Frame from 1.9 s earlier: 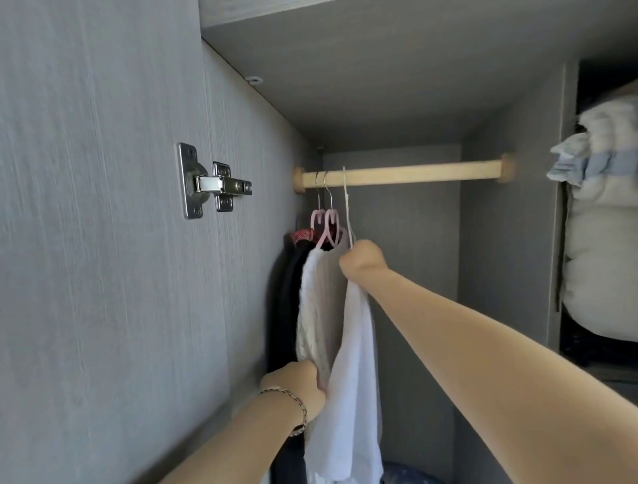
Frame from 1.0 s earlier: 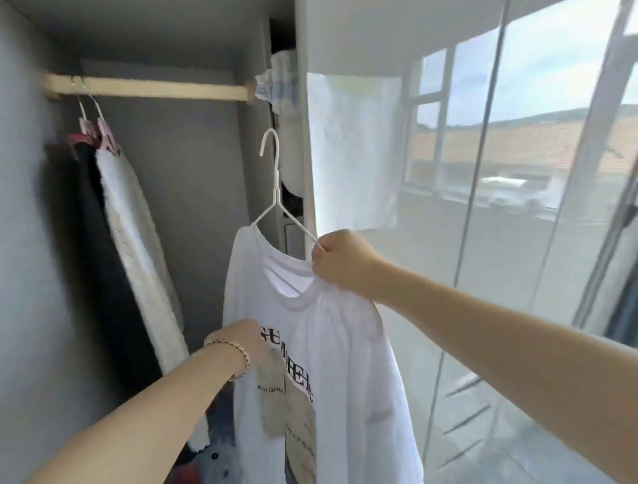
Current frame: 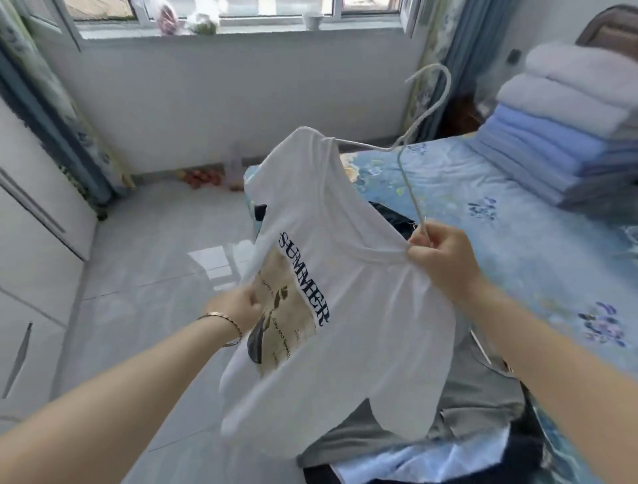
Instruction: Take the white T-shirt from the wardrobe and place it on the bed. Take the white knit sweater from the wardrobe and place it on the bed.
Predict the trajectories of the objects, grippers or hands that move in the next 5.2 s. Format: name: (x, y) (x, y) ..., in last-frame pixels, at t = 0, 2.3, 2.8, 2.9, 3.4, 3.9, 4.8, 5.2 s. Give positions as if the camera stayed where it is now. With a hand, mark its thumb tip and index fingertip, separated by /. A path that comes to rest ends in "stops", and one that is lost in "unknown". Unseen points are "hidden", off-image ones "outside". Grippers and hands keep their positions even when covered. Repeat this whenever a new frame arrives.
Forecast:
white printed T-shirt on hanger: (324, 304) hidden hidden hidden hidden hidden (341, 324) (341, 324)
white knit sweater on hanger: hidden hidden hidden hidden hidden hidden (204, 283) (383, 299)

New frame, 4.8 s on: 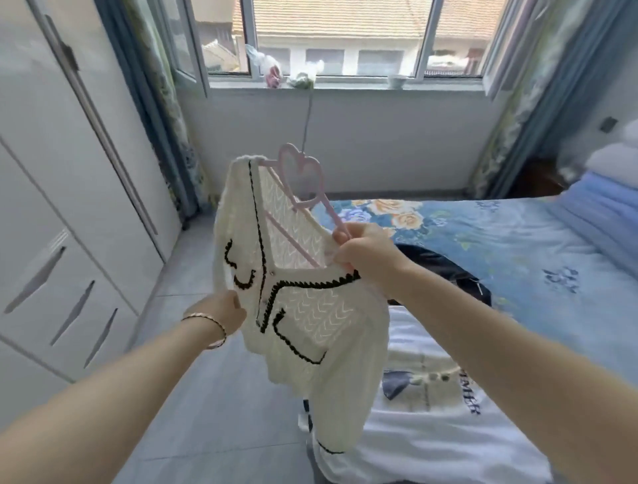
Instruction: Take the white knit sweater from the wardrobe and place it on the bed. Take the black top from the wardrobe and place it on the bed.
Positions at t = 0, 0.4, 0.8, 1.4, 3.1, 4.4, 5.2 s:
white knit sweater on hanger: (309, 304) (443, 359) (458, 383) (433, 413) stops
black top with red plaid trim on hanger: hidden hidden hidden hidden hidden outside (224, 323)
left hand: (236, 305)/(236, 311) (365, 325)/(366, 331) (384, 335)/(382, 341) (323, 321)/(325, 325) unknown
right hand: (342, 254)/(349, 247) (526, 333)/(536, 328) (572, 370)/(564, 360) (390, 324)/(376, 326) unknown

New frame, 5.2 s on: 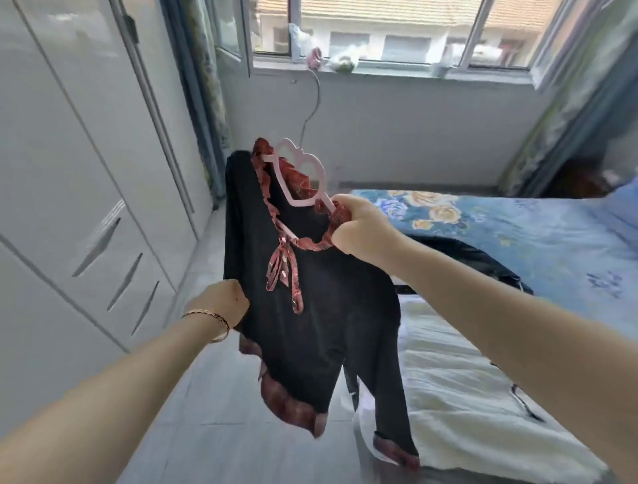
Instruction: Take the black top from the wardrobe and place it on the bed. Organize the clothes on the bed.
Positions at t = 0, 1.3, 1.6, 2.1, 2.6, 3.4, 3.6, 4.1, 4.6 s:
black top with red plaid trim on hanger: (314, 299) (454, 416) (542, 426) stops
black leather jacket on hanger: (464, 259) (464, 259) (464, 259) (464, 259) (464, 259) (464, 259) (464, 259) (464, 260) (479, 230)
left hand: (231, 294)/(236, 303) (475, 307)/(484, 309) (478, 298)/(470, 301) (429, 244)/(427, 249) (390, 199)/(391, 201) (463, 220)/(462, 224) (464, 227)/(467, 232) (464, 231)/(467, 236) (476, 223)/(483, 222)
right hand: (344, 234)/(322, 227) (606, 391)/(608, 388) (543, 352)/(533, 350) (481, 279)/(473, 280) (448, 240)/(444, 241) (505, 268)/(511, 272) (511, 276)/(525, 281) (505, 291)/(527, 293) (518, 263)/(518, 257)

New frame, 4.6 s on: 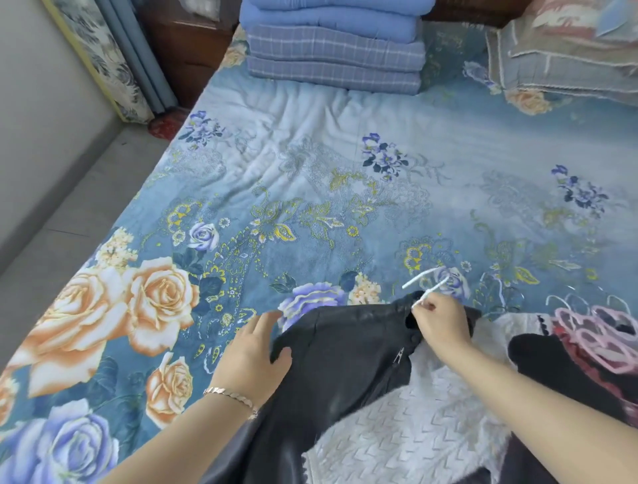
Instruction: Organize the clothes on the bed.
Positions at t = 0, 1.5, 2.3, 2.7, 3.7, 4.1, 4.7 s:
black leather jacket on hanger: (334, 369) hidden hidden hidden (124, 479) (190, 387) (191, 321)

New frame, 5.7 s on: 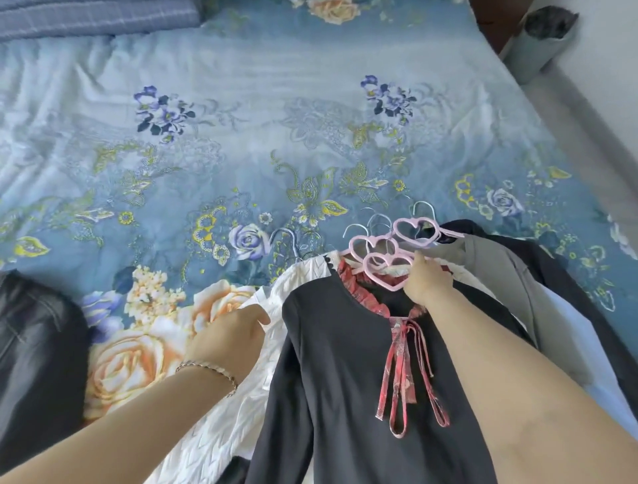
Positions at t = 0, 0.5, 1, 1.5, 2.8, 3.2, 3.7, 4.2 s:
white knit sweater on hanger: (249, 399) (249, 399) (247, 382) hidden hidden hidden outside outside
black top with red plaid trim on hanger: (379, 399) (402, 395) (390, 389) outside hidden outside (127, 458) (105, 451)
left hand: (255, 316)/(268, 315) (249, 299)/(261, 298) (237, 317)/(250, 315) outside/(199, 259) unknown
right hand: (416, 280)/(421, 254) (441, 257)/(440, 256) (424, 264)/(425, 257) (511, 266)/(500, 274) unknown

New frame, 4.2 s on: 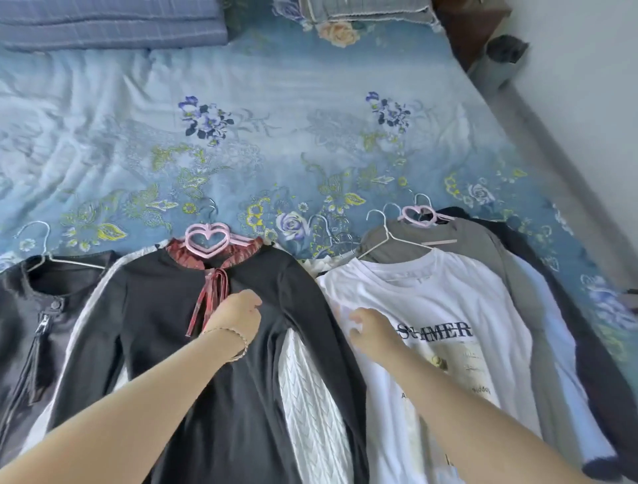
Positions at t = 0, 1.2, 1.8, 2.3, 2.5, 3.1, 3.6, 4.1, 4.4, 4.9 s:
white printed T-shirt on hanger: (439, 349) (545, 282) outside outside hidden hidden hidden (537, 328) (467, 310) (451, 319)
gray T-shirt on hanger: (483, 264) (483, 264) (483, 264) (483, 264) (483, 264) (483, 264) (483, 264) (483, 264) (457, 280) (484, 280)
left hand: (249, 307)/(256, 297) (403, 283)/(414, 276) (438, 250)/(433, 266) outside/(583, 123) unknown
right hand: (354, 328)/(350, 319) (442, 262)/(441, 259) (583, 251)/(561, 248) outside unknown

